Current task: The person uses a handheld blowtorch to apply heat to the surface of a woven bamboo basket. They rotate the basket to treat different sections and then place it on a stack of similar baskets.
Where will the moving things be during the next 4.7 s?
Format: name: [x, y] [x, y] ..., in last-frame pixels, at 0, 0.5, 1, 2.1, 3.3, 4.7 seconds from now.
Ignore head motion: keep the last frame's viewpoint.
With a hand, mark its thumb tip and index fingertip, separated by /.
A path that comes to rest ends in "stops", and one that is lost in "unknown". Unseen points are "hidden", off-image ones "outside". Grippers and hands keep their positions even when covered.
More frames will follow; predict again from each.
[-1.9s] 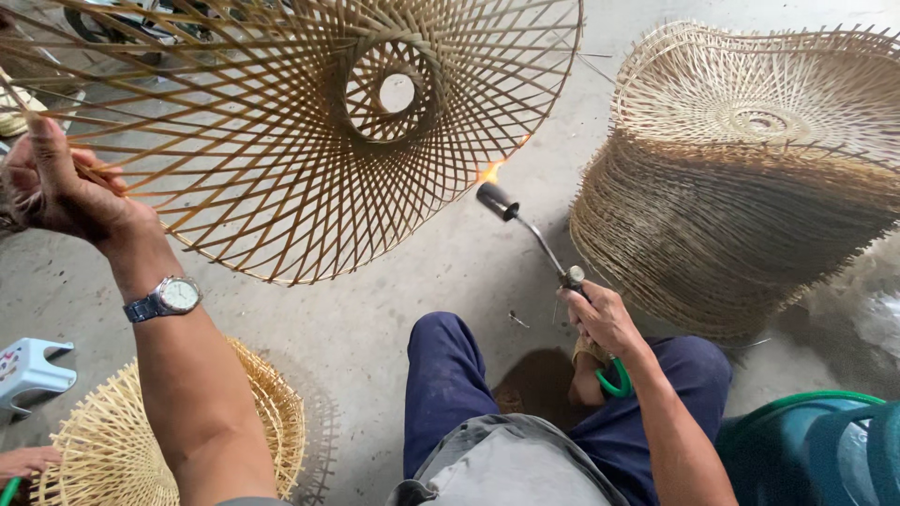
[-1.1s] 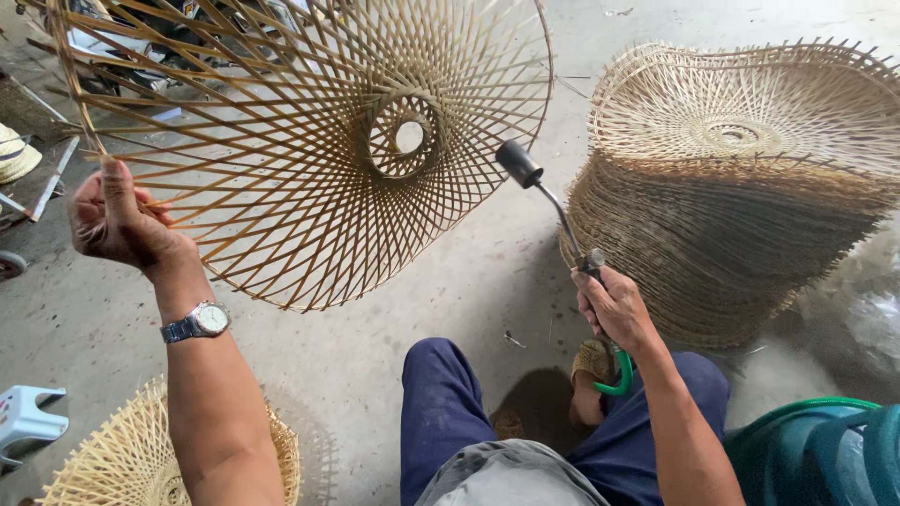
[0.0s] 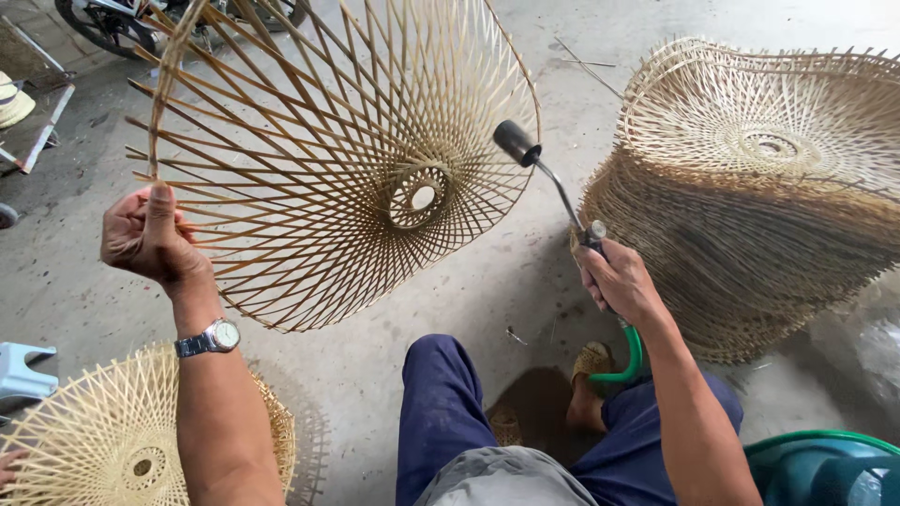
woven bamboo basket: [377, 169] [389, 179] [387, 192] [360, 183] [367, 165] [363, 154]
blowtorch with green hose: [565, 200] [532, 200] [467, 191] [485, 256] [472, 262] [482, 277]
left hand: [156, 181]/[163, 198] [189, 183]/[187, 194] [227, 178]/[217, 184] [175, 175]/[172, 186] [182, 159]/[177, 176] [127, 184]/[134, 203]
right hand: [580, 249]/[587, 273] [554, 246]/[563, 271] [507, 247]/[517, 261] [513, 306]/[512, 317] [500, 318]/[512, 307] [519, 322]/[520, 328]

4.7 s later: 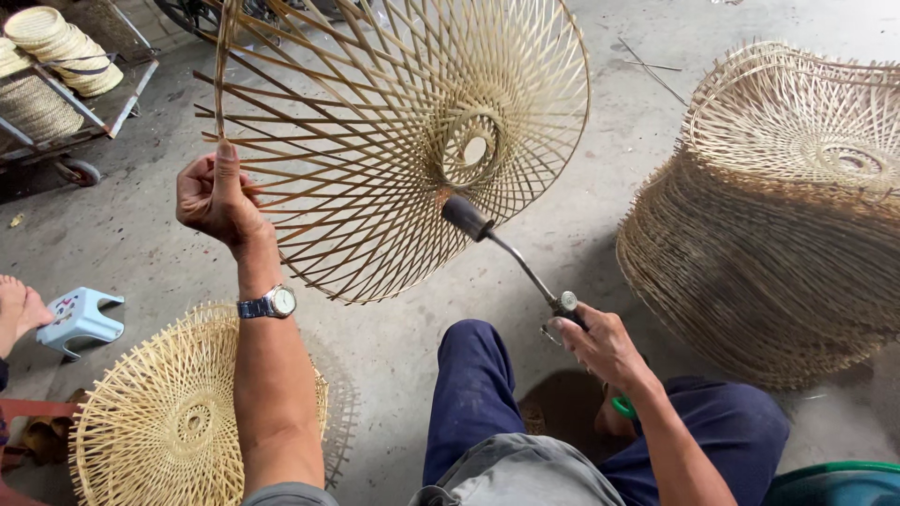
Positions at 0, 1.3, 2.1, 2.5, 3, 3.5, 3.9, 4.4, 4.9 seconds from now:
woven bamboo basket: [429, 138] [415, 107] [436, 104] [445, 111] [452, 118] [458, 119] [461, 116] [465, 107] [454, 113]
blowtorch with green hose: [529, 270] [547, 269] [539, 274] [538, 261] [547, 263] [538, 267] [534, 290] [536, 290] [576, 253]
left hand: [222, 145]/[224, 164] [180, 124]/[192, 147] [204, 124]/[208, 149] [230, 132]/[237, 155] [241, 135]/[251, 159] [248, 139]/[254, 162] [261, 146]/[269, 169] [265, 146]/[272, 167] [250, 157]/[257, 180]
right hand: [562, 318]/[562, 325] [559, 311]/[567, 328] [563, 318]/[570, 327] [556, 318]/[562, 333] [561, 322]/[567, 336] [560, 328]/[560, 343] [554, 344]/[542, 340] [556, 346]/[541, 340] [588, 306]/[574, 307]

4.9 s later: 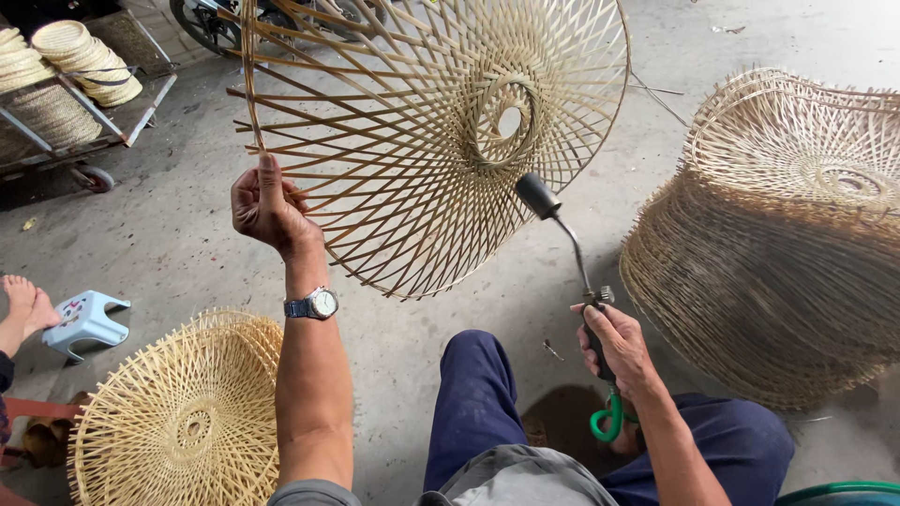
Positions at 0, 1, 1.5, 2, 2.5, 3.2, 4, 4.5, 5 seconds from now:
woven bamboo basket: [461, 119] [453, 138] [454, 142] [471, 151] [445, 124] [446, 156] [434, 241] [440, 253] [536, 299]
blowtorch with green hose: [578, 257] [575, 258] [543, 249] [507, 283] [524, 286] [517, 267] [587, 139] [547, 156] [506, 187]
left hand: [265, 159]/[270, 181] [262, 174]/[268, 195] [279, 180]/[280, 195] [318, 159]/[317, 172] [283, 90]/[285, 103] [322, 113]/[318, 127] [420, 168]/[396, 158] [411, 170]/[390, 154] [498, 224]/[503, 245]
right hand: [590, 309]/[576, 310] [583, 314]/[578, 331] [575, 303]/[572, 315] [542, 332]/[552, 351] [546, 333]/[558, 351] [547, 312]/[553, 329] [576, 202]/[595, 191] [559, 217]/[577, 213] [532, 234]/[544, 217]

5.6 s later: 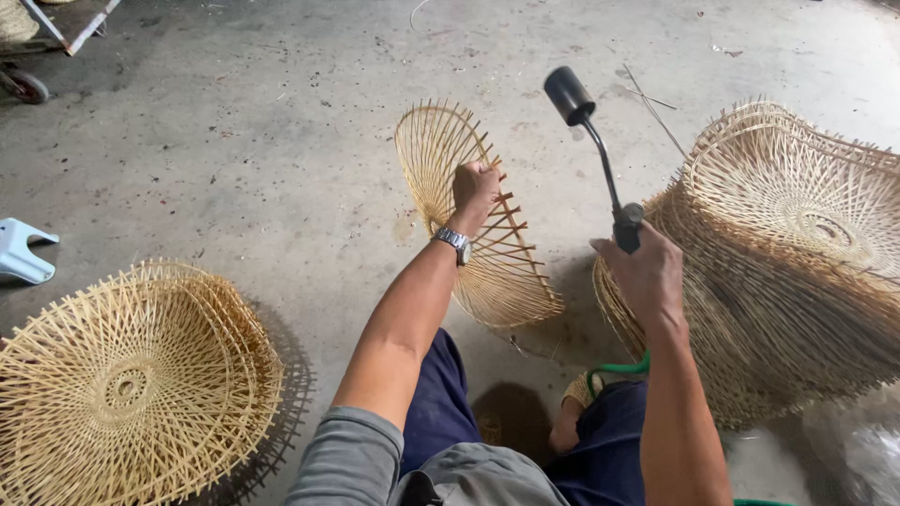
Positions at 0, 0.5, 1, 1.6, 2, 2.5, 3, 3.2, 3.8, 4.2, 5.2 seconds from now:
woven bamboo basket: [475, 232] [472, 184] [527, 267] [540, 282] [550, 267] [549, 257] [563, 209] [572, 174] [562, 162] [553, 166] [544, 161]
blowtorch with green hose: [607, 171] [640, 198] [643, 119] [665, 133] [665, 130] [641, 118] [708, 209] [642, 189] [666, 154] [702, 120] [670, 137]
left hand: [493, 173]/[490, 185] [467, 110]/[460, 116] [537, 151]/[533, 155] [556, 178]/[552, 181] [550, 150]/[560, 134] [567, 158]/[562, 147] [514, 57]/[500, 59] [495, 30]/[466, 44] [439, 16]/[428, 16] [408, 17]/[399, 21] [395, 29]/[385, 32]
right hand: [597, 244]/[619, 248] [610, 263]/[620, 250] [588, 169]/[595, 178] [600, 183]/[612, 184] [595, 186]/[606, 181] [578, 183]/[588, 170] [674, 270]/[658, 278] [630, 256]/[619, 271] [638, 216]/[631, 237] [681, 188]/[672, 209] [657, 203]/[651, 220]

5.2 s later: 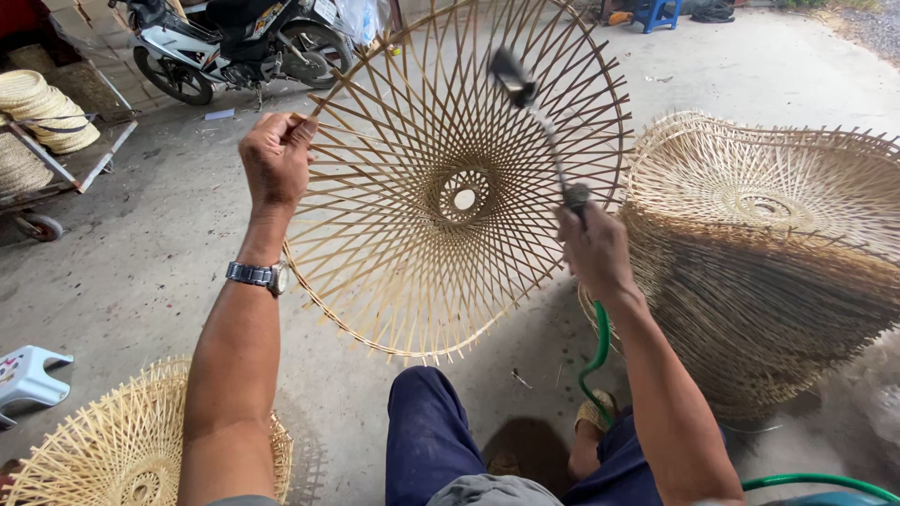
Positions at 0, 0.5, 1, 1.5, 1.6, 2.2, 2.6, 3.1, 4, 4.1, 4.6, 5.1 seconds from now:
woven bamboo basket: [463, 194] [442, 184] [437, 184] [438, 179] [440, 180] [442, 177] [440, 171] [449, 175] [476, 186] [482, 187] [504, 179] [516, 153]
blowtorch with green hose: [555, 155] [601, 181] [639, 174] [631, 173] [614, 178] [625, 172] [576, 203] [589, 152] [571, 157] [569, 155] [533, 187] [511, 235]
left hand: [315, 117]/[311, 121] [273, 112]/[267, 117] [260, 117]/[257, 120] [252, 113]/[251, 120] [250, 114]/[248, 118] [251, 115]/[250, 118] [249, 111]/[251, 119] [272, 117]/[269, 123] [309, 114]/[308, 118] [317, 114]/[315, 118] [347, 117]/[345, 122] [348, 103]/[347, 108]
right hand: [561, 208]/[564, 224] [614, 223]/[614, 240] [636, 224]/[638, 244] [630, 221]/[631, 237] [625, 225]/[625, 238] [620, 222]/[628, 240] [593, 242]/[594, 255] [588, 205]/[594, 220] [584, 216]/[593, 231] [581, 216]/[588, 232] [555, 243]/[557, 263] [537, 284]/[536, 301]

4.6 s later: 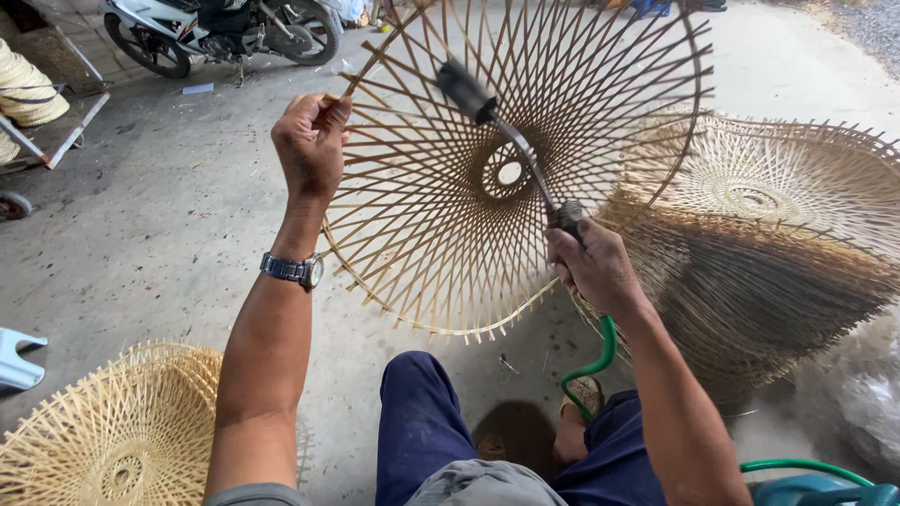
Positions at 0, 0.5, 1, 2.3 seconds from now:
woven bamboo basket: [508, 167] [521, 141] [532, 130] [490, 121]
blowtorch with green hose: [537, 176] [513, 224] [512, 250] [526, 299]
left hand: [348, 98]/[345, 103] [349, 83]/[348, 89] [380, 88]/[379, 93] [287, 63]/[299, 92]
right hand: [558, 234]/[559, 253] [538, 275]/[536, 292] [517, 311]/[518, 330] [549, 354]/[558, 371]

